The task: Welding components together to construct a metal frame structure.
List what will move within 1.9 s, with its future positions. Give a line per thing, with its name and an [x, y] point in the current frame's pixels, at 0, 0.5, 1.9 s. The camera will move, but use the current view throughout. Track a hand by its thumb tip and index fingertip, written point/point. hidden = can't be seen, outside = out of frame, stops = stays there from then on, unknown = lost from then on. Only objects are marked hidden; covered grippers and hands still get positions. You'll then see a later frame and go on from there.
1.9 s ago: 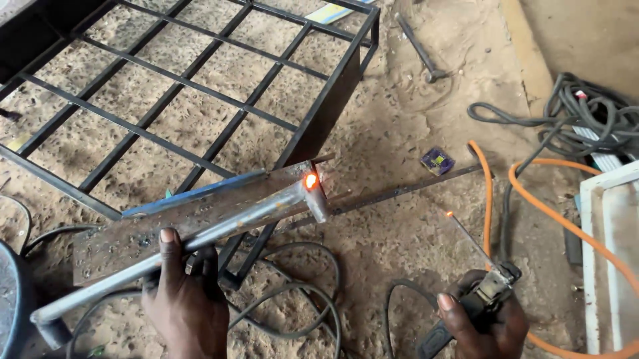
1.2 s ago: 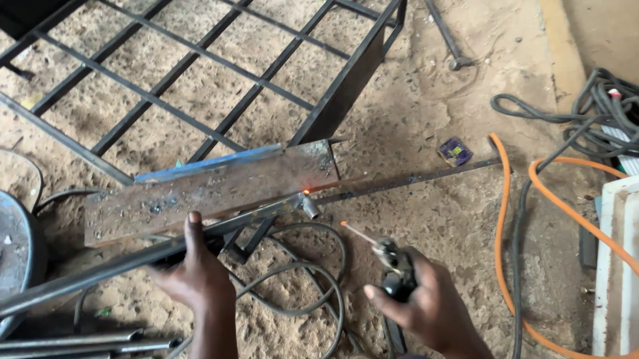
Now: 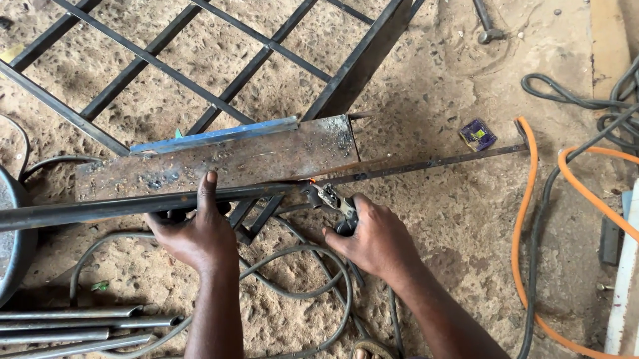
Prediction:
welding electrode holder: [343, 212] [348, 213] [362, 228]
left hand: [210, 176]/[156, 191] [208, 176]/[152, 196] [210, 184]/[169, 195]
right hand: [329, 232]/[353, 221] [329, 236]/[351, 222] [340, 250]/[357, 221]

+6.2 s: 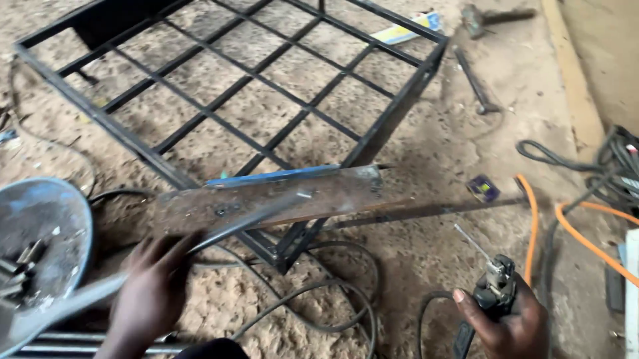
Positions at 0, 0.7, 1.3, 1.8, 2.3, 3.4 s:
welding electrode holder: [491, 289] [522, 301] [509, 297] [499, 294] [515, 298] hidden
long mitred steel pipe: [160, 261] [259, 186] [278, 181] [263, 181] [273, 179] [256, 200]
left hand: [181, 266]/[185, 238] [266, 195]/[271, 184] [285, 196]/[286, 178] [276, 200]/[280, 175] [276, 190]/[282, 175] [263, 206]/[264, 191]
right hand: [462, 296]/[480, 294] [493, 301]/[512, 304] unknown

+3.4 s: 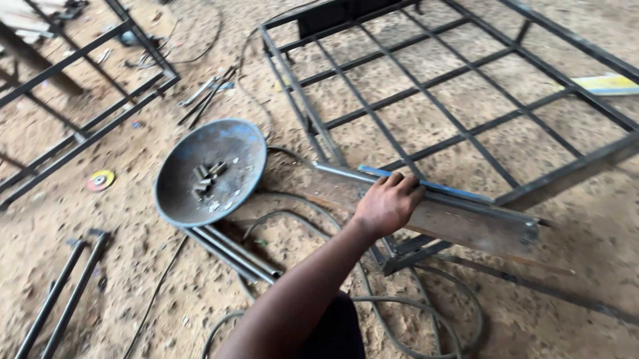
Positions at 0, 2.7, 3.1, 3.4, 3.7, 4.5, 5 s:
long mitred steel pipe: [419, 193] [456, 187] stops
short steel pipe piece: hidden [251, 235] hidden hidden hidden [472, 239] [473, 245]
left hand: [410, 201]/[416, 188] [267, 234]/[256, 234] unknown

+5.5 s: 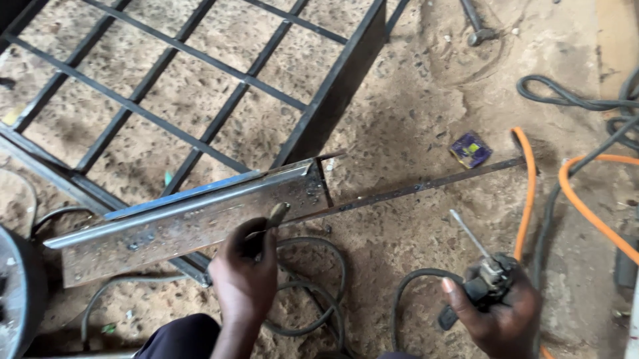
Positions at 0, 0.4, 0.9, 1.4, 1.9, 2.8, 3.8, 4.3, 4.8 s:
welding electrode holder: [486, 284] [480, 285] [488, 281] [497, 273] [491, 283] [501, 283] [504, 280] [432, 228] [375, 186]
short steel pipe piece: [279, 213] [238, 253] [185, 304] [154, 339] [157, 314] [318, 180] [309, 174] stops
left hand: [268, 233]/[262, 225] [252, 281]/[246, 263] [167, 322]/[169, 310] outside/[153, 329] [156, 331]/[148, 321] [315, 197]/[308, 191] [316, 189]/[308, 192] [318, 187]/[313, 198] [315, 186]/[314, 196]
right hand: [452, 284]/[472, 280] [448, 285]/[468, 283] [465, 292]/[449, 287] [474, 289]/[457, 293] [454, 285]/[456, 286] [467, 281]/[488, 281] [470, 282]/[491, 276] [400, 244]/[418, 210] [349, 209]/[373, 192]

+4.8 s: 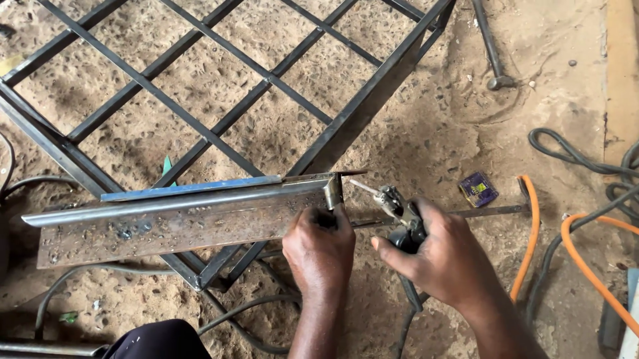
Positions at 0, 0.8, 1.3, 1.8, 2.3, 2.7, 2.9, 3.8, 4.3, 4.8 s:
welding electrode holder: [405, 224] [411, 220] [394, 211] [400, 211] [398, 212] [382, 207] [375, 204] [376, 200] stops
right hand: [376, 243]/[399, 229] [382, 241]/[405, 227] [369, 233]/[393, 206] [377, 233]/[402, 201] [374, 234]/[398, 211] [363, 229]/[383, 209] [360, 228]/[380, 206] [359, 225]/[376, 202] [362, 223]/[382, 192] [359, 221]/[383, 197]

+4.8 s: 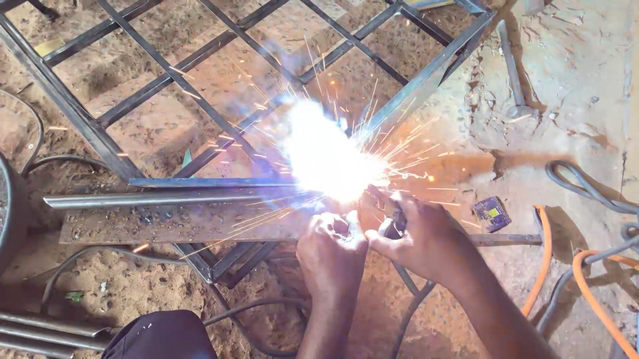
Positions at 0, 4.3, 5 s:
welding electrode holder: [392, 217] outside outside
long mitred steel pipe: [192, 196] [192, 196] [248, 232]
short steel pipe piece: hidden [430, 206] [397, 231]
left hand: [351, 222]/[343, 231] [11, 276]/[10, 257] [128, 226]/[134, 204]
right hand: [371, 238]/[395, 215] outside outside

